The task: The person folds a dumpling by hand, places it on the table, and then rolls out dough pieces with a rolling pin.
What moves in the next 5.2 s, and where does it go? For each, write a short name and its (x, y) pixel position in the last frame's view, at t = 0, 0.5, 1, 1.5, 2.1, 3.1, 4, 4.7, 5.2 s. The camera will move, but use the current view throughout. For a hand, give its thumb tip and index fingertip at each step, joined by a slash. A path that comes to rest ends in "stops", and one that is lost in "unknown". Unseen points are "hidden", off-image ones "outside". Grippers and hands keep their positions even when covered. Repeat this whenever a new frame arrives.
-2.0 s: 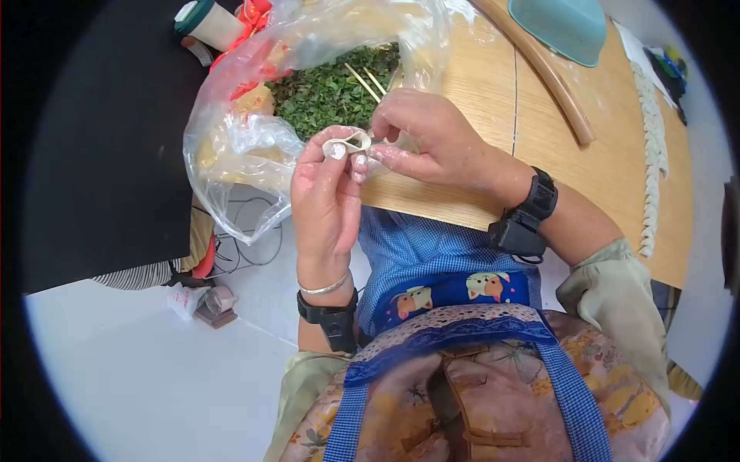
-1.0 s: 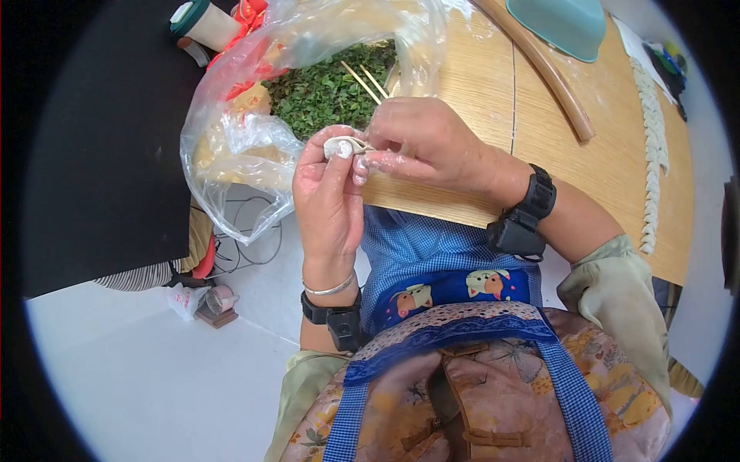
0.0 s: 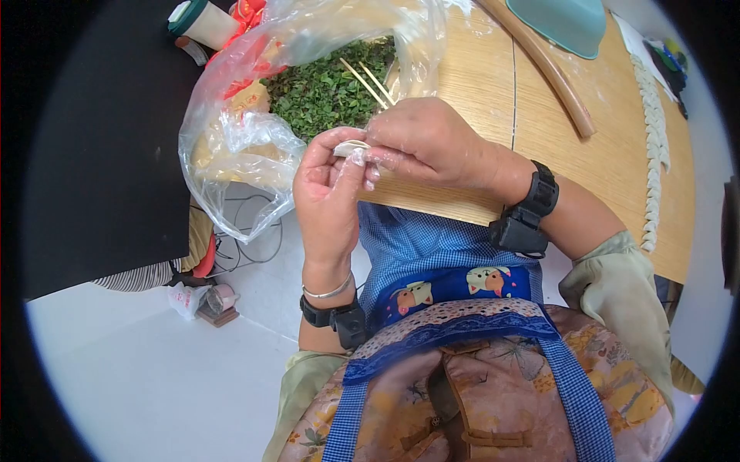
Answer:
white dumpling: (351, 148) (351, 153) (355, 157) (361, 157) (372, 161) (380, 174) (387, 173) (379, 166) (367, 156)
left hand: (359, 154)/(357, 131) (355, 158)/(354, 136) (365, 169)/(361, 140) (364, 170)/(361, 146) (375, 176)/(370, 152) (384, 184)/(382, 166) (383, 173)/(381, 158) (370, 163)/(370, 149) (360, 156)/(358, 143)
right hand: (367, 165)/(378, 152) (367, 167)/(379, 148) (372, 172)/(375, 155) (373, 179)/(390, 160) (370, 184)/(396, 160) (371, 175)/(390, 159) (369, 152)/(383, 148) stops

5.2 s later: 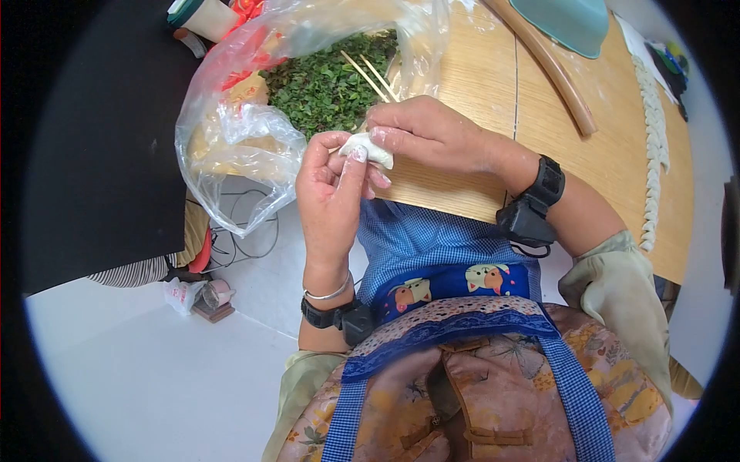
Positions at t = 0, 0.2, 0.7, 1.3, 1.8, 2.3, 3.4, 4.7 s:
white dumpling: (368, 149) (367, 155) (357, 140) (353, 143) (350, 143) (363, 142) (556, 145) (671, 179)
pair of wooden chopsticks: (371, 76) (371, 76) (371, 76) (371, 76) (371, 76) (371, 76) (371, 76) (388, 108)
left hand: (360, 149)/(358, 135) (358, 150)/(362, 143) (350, 146)/(359, 129) (357, 152)/(351, 127) (355, 152)/(346, 127) (360, 160)/(347, 117) (426, 149)/(426, 134) (433, 147)/(431, 137)
right hand: (371, 139)/(380, 143) (370, 145)/(380, 145) (371, 137)/(382, 135) (368, 137)/(382, 139) (370, 144)/(377, 140) (368, 150)/(358, 127) (548, 164)/(548, 130) (665, 174)/(668, 170)

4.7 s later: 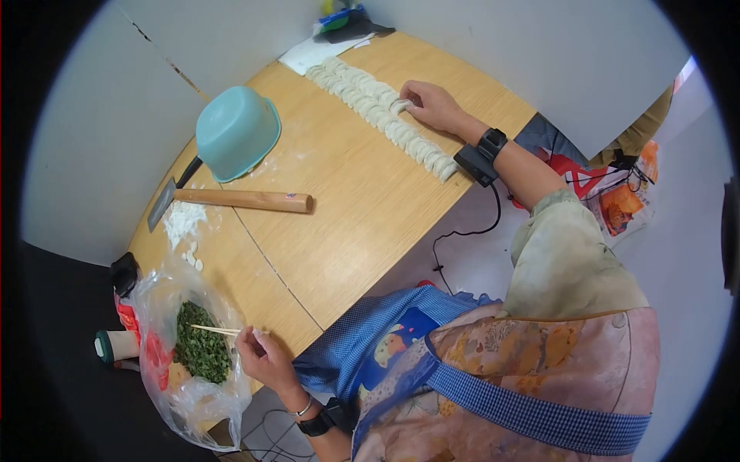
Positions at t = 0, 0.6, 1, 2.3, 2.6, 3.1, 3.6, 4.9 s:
pair of wooden chopsticks: (227, 331) (227, 331) (226, 331) (223, 340) (218, 346) (221, 349) (217, 355) (181, 357)
clear plastic bag of chopped greens: (194, 349) (194, 349) (194, 349) (194, 349) (189, 349) (198, 360) (193, 354) (175, 376)
left hand: (255, 332)/(251, 327) (255, 332)/(251, 327) (255, 332)/(250, 327) (252, 354)/(240, 349) (205, 374)/(201, 374) (231, 388)/(176, 351) (194, 366)/(157, 344) (160, 396)/(157, 389)
right hand: (403, 106)/(403, 98) (407, 105)/(405, 96) (406, 104)/(405, 97) (438, 79)/(437, 78) (406, 174)/(399, 168) (266, 318)/(254, 312) (259, 325)/(257, 323) (259, 321)/(260, 318)

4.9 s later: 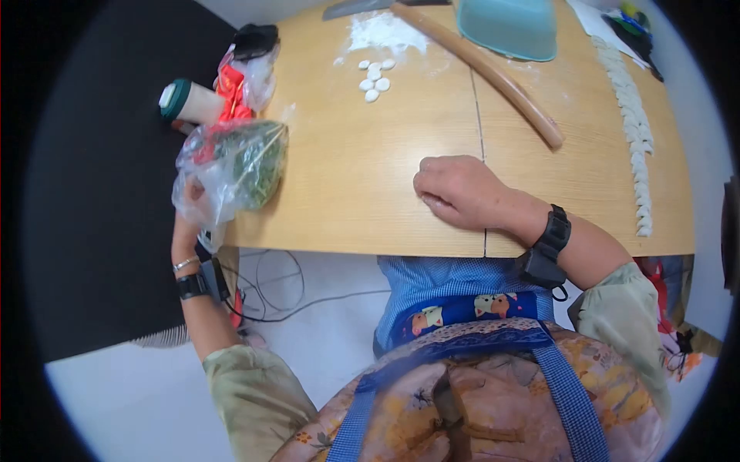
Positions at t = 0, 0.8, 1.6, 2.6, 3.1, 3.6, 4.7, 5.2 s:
pair of wooden chopsticks: (261, 156) (253, 143) stops
clear plastic bag of chopped greens: (237, 170) (219, 162) (222, 168) stops
wooden rolling pin: (486, 68) (486, 68) (486, 68) (486, 68) (486, 68) (483, 65) (431, 40) (419, 57)
small white dough piece: (387, 65) (387, 65) (387, 65) (387, 65) (387, 65) hidden (395, 91) (402, 88)
small white dough piece: (375, 67) (375, 67) (375, 67) (375, 67) (375, 67) hidden (383, 98) (389, 91)
small white dough piece: (383, 84) (383, 84) (383, 84) (383, 84) (383, 84) hidden (395, 105) (395, 103)
small white dough piece: (375, 75) (375, 75) (375, 75) (375, 75) (375, 75) hidden (378, 110) (379, 120)
small white dough piece: (364, 65) (364, 65) (364, 65) (364, 65) (364, 65) hidden hidden (389, 95)
small white dough piece: (367, 84) (367, 84) (367, 84) (367, 84) (367, 84) hidden (381, 108) (383, 108)
small white dough piece: (371, 95) (371, 95) (371, 95) (371, 95) (371, 95) hidden (377, 123) (377, 126)
left hand: (202, 182)/(205, 172) (245, 163)/(240, 143) (295, 182)/(294, 183) (313, 166)/(270, 170) (288, 283)/(283, 289) (401, 79)/(393, 52) (399, 129)/(386, 88) (384, 118)/(370, 90)
right hand: (429, 196)/(432, 192) (433, 201)/(432, 198) (430, 197)/(431, 195) (429, 199)/(431, 197) (449, 144)/(447, 134) (514, 96)/(509, 72) (501, 84)/(508, 63) (494, 92)/(498, 71)

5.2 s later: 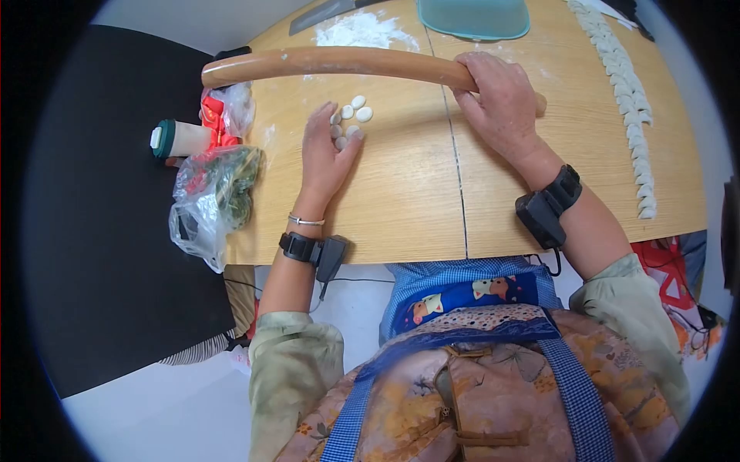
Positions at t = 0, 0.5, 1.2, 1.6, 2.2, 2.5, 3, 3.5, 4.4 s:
wooden rolling pin: (376, 62) (378, 64) (423, 72) (430, 65) (429, 71) stops
small white dough piece: (335, 131) (337, 128) (337, 128) (337, 128) (337, 128) (337, 128) (329, 142) (304, 135) (304, 135)
left hand: (353, 130)/(335, 104) (332, 101)/(330, 87) (312, 98)/(308, 95) (327, 86)/(319, 68) (338, 112)/(331, 90) (322, 121)/(312, 99) (334, 140)/(324, 139) (302, 127)/(296, 128) (332, 121)/(330, 103)
right hand: (457, 86)/(456, 63) (457, 87)/(458, 65) (468, 88)/(470, 76) (474, 83)/(479, 73) (471, 86)/(475, 76) stops

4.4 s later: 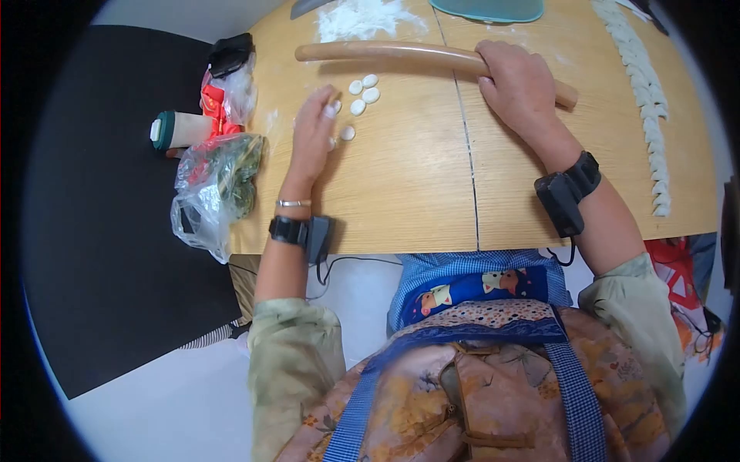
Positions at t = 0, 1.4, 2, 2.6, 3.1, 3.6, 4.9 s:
wooden rolling pin: (438, 57) (451, 64) (447, 63) (446, 62) (445, 62) (451, 66) (457, 69)
small white dough piece: (370, 95) (370, 95) (370, 95) (370, 95) (370, 95) (370, 95) (351, 137)
small white dough piece: (357, 106) (357, 106) (357, 106) (358, 112) (332, 122) stops
small white dough piece: (335, 106) hidden hidden (293, 125) stops
left hand: (336, 106)/(333, 87) (310, 101)/(304, 100) (330, 102)/(322, 79) (365, 116)/(360, 107) (376, 173)/(368, 141) (394, 165)/(394, 118) (379, 175)/(371, 163)
right hand: (482, 70)/(485, 58) (492, 67)/(486, 65) (484, 77)/(484, 67) (484, 80)/(484, 67) (485, 74)/(481, 69) (481, 77)/(484, 66) (477, 75)/(475, 70)

